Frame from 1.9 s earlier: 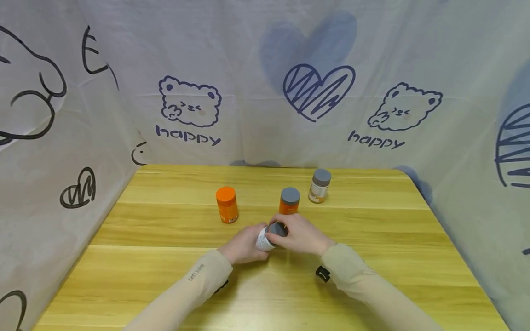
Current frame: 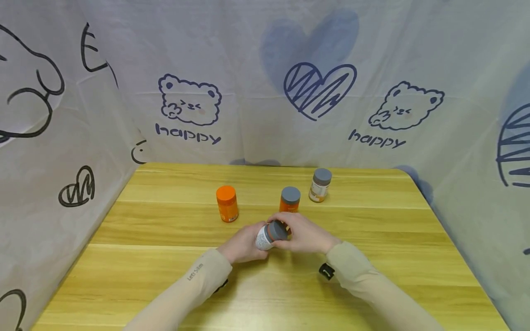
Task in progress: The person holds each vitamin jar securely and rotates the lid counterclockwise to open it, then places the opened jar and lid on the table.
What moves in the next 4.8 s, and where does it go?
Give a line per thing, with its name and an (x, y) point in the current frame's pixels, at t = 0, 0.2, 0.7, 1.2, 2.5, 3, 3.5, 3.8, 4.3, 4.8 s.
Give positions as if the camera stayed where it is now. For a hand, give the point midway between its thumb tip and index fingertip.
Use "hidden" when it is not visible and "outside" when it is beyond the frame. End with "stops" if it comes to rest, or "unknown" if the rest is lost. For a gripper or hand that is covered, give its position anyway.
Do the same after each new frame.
white-labeled vitamin jar: (265, 239) (265, 239) (266, 241) (264, 240) (262, 239) (262, 239) (254, 242) (237, 237) (210, 224) (192, 215)
gray lid with orange and white interior: (277, 231) (278, 231) (279, 232) (277, 231) (275, 232) (275, 232) (274, 229) (265, 224) (245, 229) (230, 233)
left hand: (268, 240) (268, 240) (268, 242) (268, 241) (265, 243) (265, 244) (259, 248) (246, 243) (222, 225) (204, 215)
right hand: (268, 229) (268, 230) (269, 228) (267, 227) (266, 228) (267, 231) (266, 227) (259, 225) (242, 226) (227, 230)

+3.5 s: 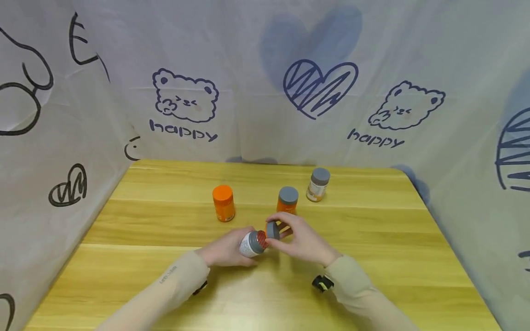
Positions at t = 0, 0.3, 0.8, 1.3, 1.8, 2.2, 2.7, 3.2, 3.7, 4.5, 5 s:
white-labeled vitamin jar: (252, 245) (234, 240) (207, 228) (187, 219) (181, 218) (181, 218) (182, 219) (185, 219) (185, 219) (187, 225) (187, 225)
gray lid with orange and white interior: (272, 232) (261, 227) (241, 232) (226, 236) (214, 236) (212, 234) (215, 228) (216, 230) (218, 229) (223, 232) (223, 232)
left hand: (257, 249) (243, 243) (219, 226) (201, 216) (194, 213) (194, 215) (194, 215) (195, 216) (195, 217) (211, 184) (227, 181)
right hand: (264, 229) (257, 226) (239, 227) (225, 231) (212, 228) (211, 227) (213, 222) (215, 225) (219, 225) (248, 210) (265, 217)

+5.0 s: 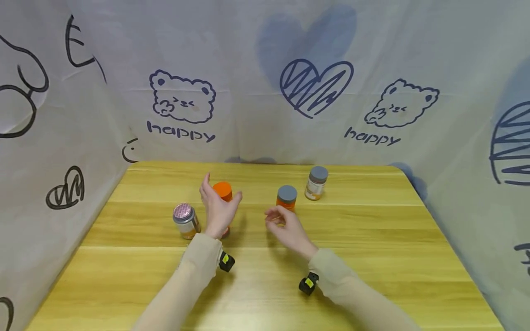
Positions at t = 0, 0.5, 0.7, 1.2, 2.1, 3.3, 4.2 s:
orange vitamin jar: (226, 200) (225, 200) (224, 200) (226, 200) (254, 212) (267, 231) (269, 238)
orange jar lid: (222, 190) (221, 190) (222, 190) (224, 189) (263, 200) (277, 224) (278, 231)
left hand: (226, 181) (224, 189) (226, 193) (230, 196) (260, 207) (266, 229) (272, 238)
right hand: (264, 216) (267, 221) (267, 221) (266, 221) (276, 209) (276, 211) (276, 219)

